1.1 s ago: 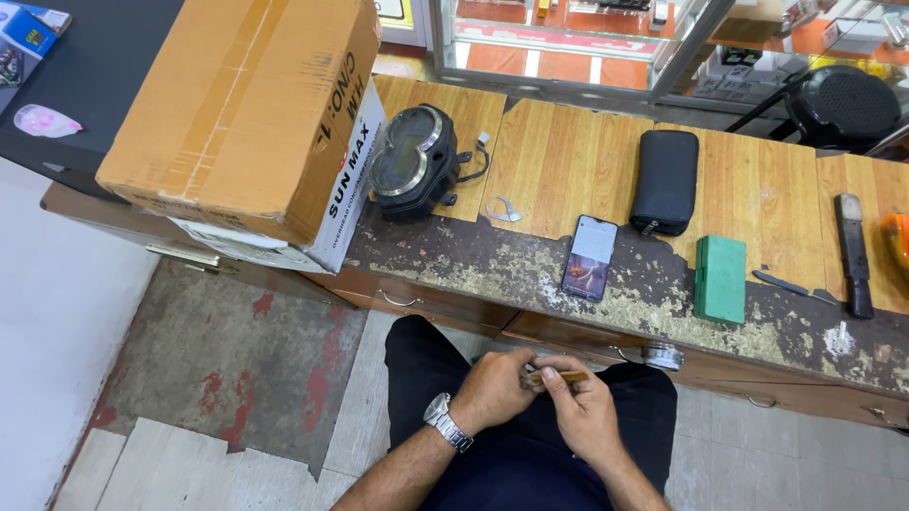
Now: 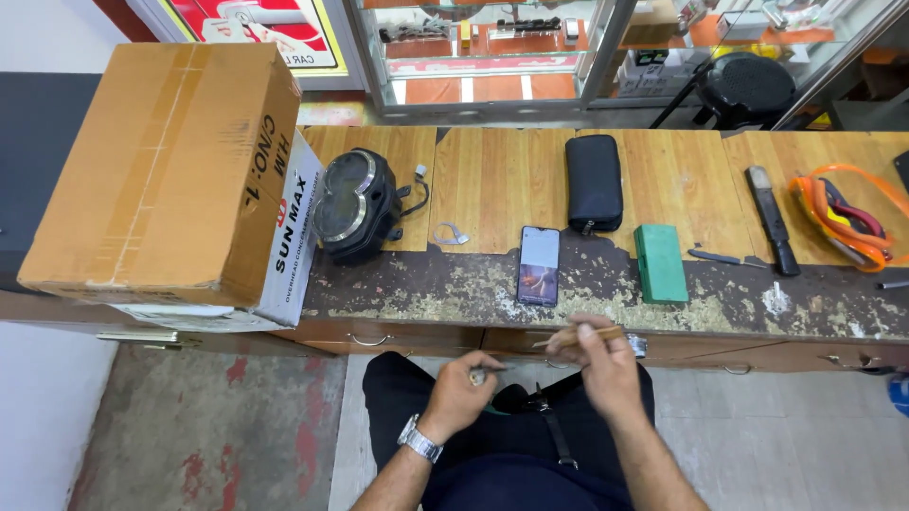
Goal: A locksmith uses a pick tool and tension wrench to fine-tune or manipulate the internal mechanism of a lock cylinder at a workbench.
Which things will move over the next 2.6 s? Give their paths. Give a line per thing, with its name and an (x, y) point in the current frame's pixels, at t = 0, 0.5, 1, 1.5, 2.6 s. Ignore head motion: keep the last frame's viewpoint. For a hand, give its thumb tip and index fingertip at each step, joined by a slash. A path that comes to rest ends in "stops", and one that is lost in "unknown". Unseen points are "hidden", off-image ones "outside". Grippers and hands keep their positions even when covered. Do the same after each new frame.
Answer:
small metal lock cylinder with tension wrench: (479, 375) (463, 355) (451, 296) stops
lock pick with brown handle: (589, 334) (602, 331) (612, 296) (606, 294) (617, 295)
left hand: (495, 377)/(504, 371) (482, 351)/(490, 343) (473, 296)/(477, 287) stops
right hand: (583, 328)/(568, 322) (612, 318)/(595, 312) (610, 287)/(595, 282) (600, 286)/(585, 285) (616, 283)/(601, 278)

